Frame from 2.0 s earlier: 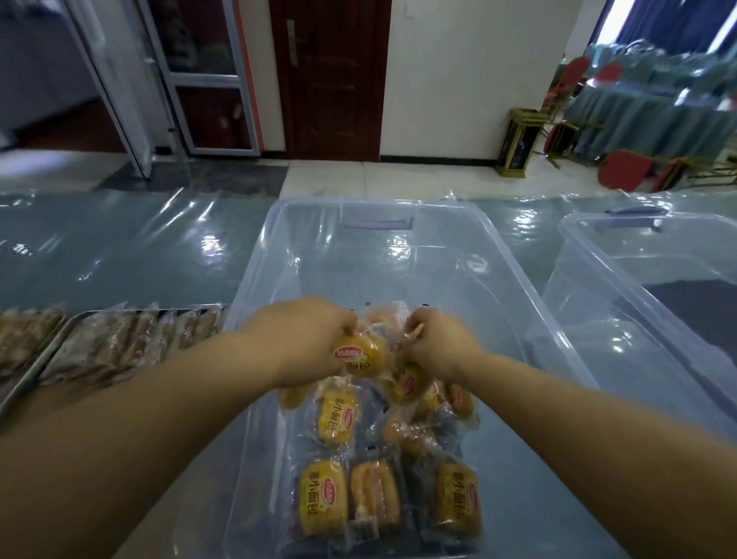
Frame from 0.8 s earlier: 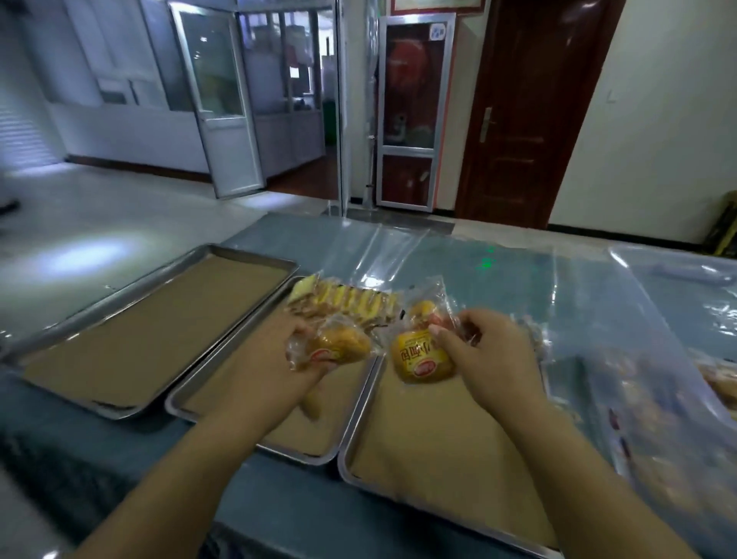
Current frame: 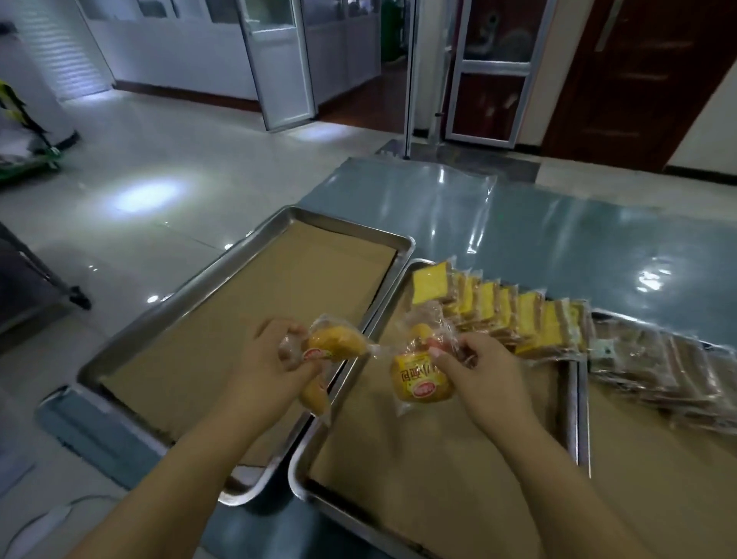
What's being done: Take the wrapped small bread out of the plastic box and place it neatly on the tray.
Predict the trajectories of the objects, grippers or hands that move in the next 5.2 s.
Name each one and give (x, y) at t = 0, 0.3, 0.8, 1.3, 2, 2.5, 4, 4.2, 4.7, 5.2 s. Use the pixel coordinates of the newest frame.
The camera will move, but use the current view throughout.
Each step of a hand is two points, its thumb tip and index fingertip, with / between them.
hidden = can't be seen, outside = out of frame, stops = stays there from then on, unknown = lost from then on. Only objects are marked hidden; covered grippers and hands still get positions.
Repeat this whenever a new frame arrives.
bunch of wrapped small breads: (328, 349) (306, 304) (325, 256) (345, 267) (345, 269) (369, 250) (358, 252) stops
bunch of wrapped small breads: (421, 365) (390, 323) (377, 264) (379, 260) (372, 267) (396, 251) (390, 249) stops
left hand: (327, 359)/(311, 337) (304, 314)/(290, 286) (314, 254)/(321, 237) (352, 239)/(339, 234) (342, 272)/(340, 251) (366, 252)/(364, 227) (635, 485)/(637, 429) outside outside unknown
right hand: (432, 347)/(446, 363) (393, 301)/(403, 314) (383, 239)/(388, 242) (364, 266)/(385, 243) (368, 247)/(375, 242) (395, 242)/(394, 239) outside outside outside outside

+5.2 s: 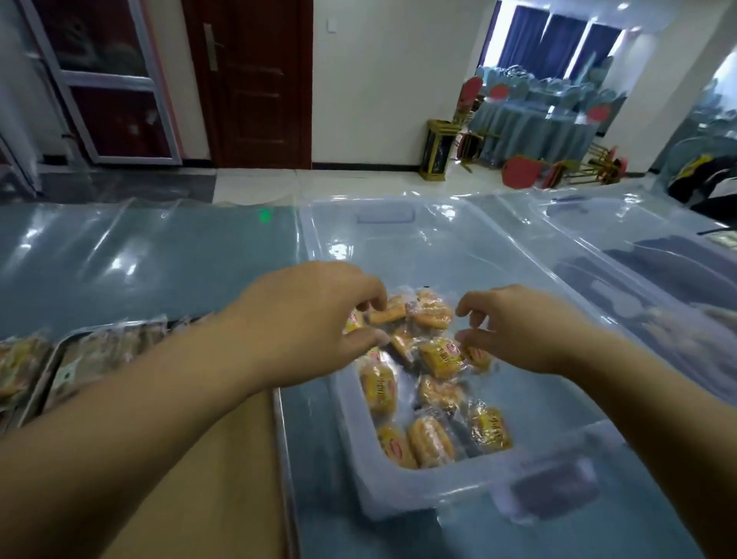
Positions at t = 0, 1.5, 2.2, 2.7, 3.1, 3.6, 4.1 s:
bunch of wrapped small breads: (378, 382) (382, 391) (372, 395) (379, 375) (415, 271) (193, 280) hidden
bunch of wrapped small breads: (453, 356) (454, 364) (457, 350) (462, 319) (478, 249) (365, 254) outside
left hand: (397, 334)/(394, 305) (374, 379)/(375, 358) (366, 395)/(378, 345) (378, 379)/(369, 348) (409, 291)/(402, 243) (228, 307)/(189, 228) outside
right hand: (449, 332)/(450, 311) (456, 354)/(444, 340) (456, 334)/(442, 330) (456, 316)/(443, 298) (458, 247)/(462, 219) (339, 241)/(361, 181) outside

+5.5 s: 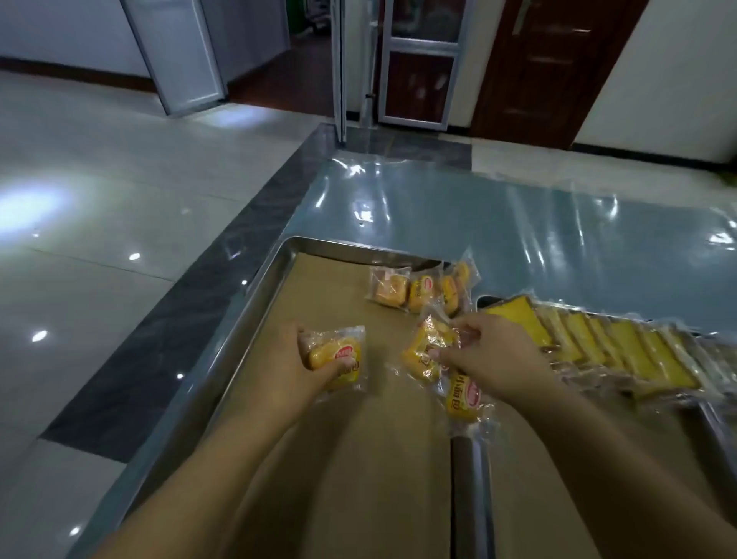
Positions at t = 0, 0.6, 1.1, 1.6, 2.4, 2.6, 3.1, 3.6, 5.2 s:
bunch of wrapped small breads: (335, 355) (306, 263) (313, 270) (311, 262) (306, 267) stops
bunch of wrapped small breads: (444, 367) (352, 291) (354, 278) (351, 273) stops
left hand: (352, 362)/(315, 332) (314, 265)/(289, 250) (318, 287)/(315, 267) (308, 284)/(307, 256) (433, 450)/(435, 411) outside/(576, 514) outside outside outside
right hand: (430, 351)/(450, 345) (332, 273)/(347, 265) (358, 279)/(371, 239) (367, 269)/(375, 245) (544, 475)/(541, 424) outside/(722, 528) outside outside outside

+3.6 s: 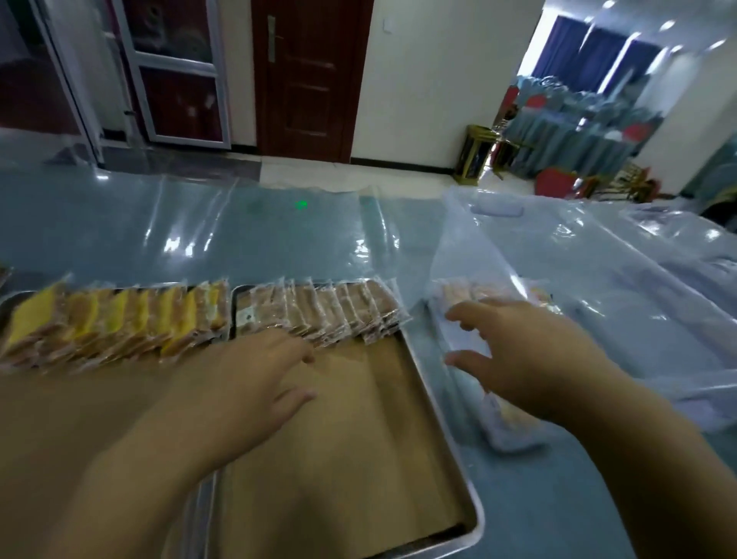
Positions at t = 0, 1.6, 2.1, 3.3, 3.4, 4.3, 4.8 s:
bunch of wrapped small breads: hidden (528, 410) (537, 403) (530, 390) (529, 368) (501, 227) (81, 552)
bunch of wrapped small breads: hidden (576, 381) (564, 375) (554, 350) (550, 331) (573, 204) (257, 402)
left hand: (328, 383)/(331, 344) (523, 382)/(510, 384) (537, 388)/(537, 374) (533, 371)/(523, 359) (533, 352)/(524, 339) (517, 247)/(493, 224) outside
right hand: (435, 349)/(435, 306) (589, 366)/(556, 363) (563, 349)/(551, 347) (548, 326)/(556, 326) (555, 309)/(553, 309) (614, 189)/(613, 195) (299, 376)/(322, 388)

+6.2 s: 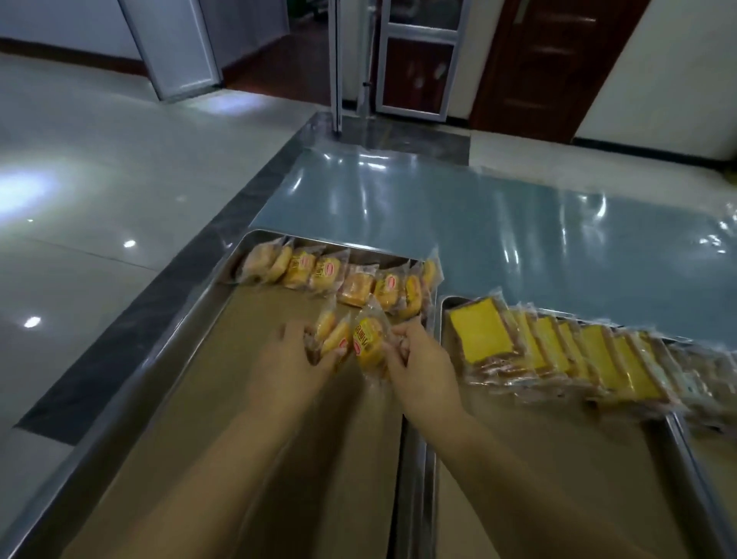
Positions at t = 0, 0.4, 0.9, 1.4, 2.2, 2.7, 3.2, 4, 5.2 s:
bunch of wrapped small breads: (330, 333) (346, 335) (360, 317) (352, 322) stops
bunch of wrapped small breads: (375, 342) (378, 341) (394, 331) stops
left hand: (343, 347)/(316, 331) (358, 387)/(343, 318) (370, 348)/(358, 300) (351, 377)/(340, 320) outside outside outside outside outside
right hand: (382, 341)/(384, 337) (379, 381)/(375, 341) (416, 346)/(416, 314) (428, 375)/(444, 335) outside outside outside outside outside

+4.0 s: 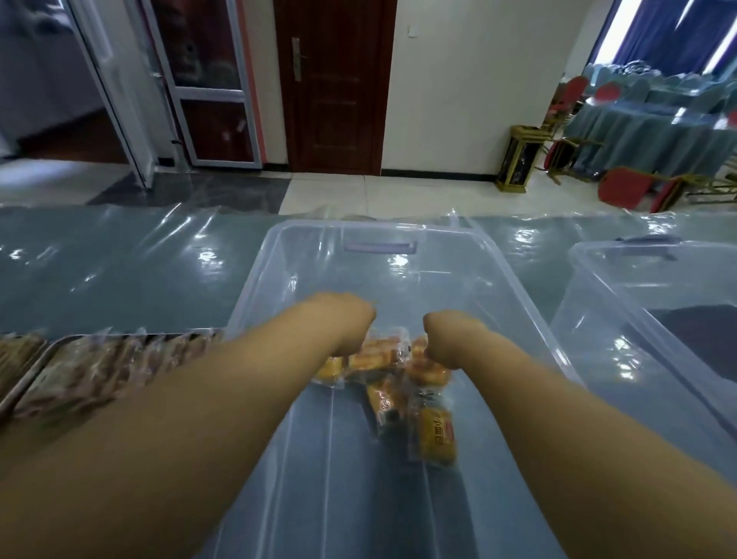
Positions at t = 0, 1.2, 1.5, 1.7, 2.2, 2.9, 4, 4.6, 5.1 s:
bunch of wrapped small breads: (336, 367) (348, 366) (349, 376) (355, 367) (350, 310) outside outside outside outside
bunch of wrapped small breads: (427, 365) (424, 376) (419, 384) (416, 376) (427, 317) (13, 373) outside outside outside
left hand: (355, 334)/(363, 320) (335, 386)/(344, 339) (344, 398)/(342, 360) (344, 388)/(346, 363) (351, 324)/(353, 302) outside outside outside outside
right hand: (433, 347)/(433, 336) (417, 370)/(423, 335) (413, 373)/(425, 338) (412, 368)/(424, 341) (419, 313)/(449, 288) outside/(97, 284) outside outside outside

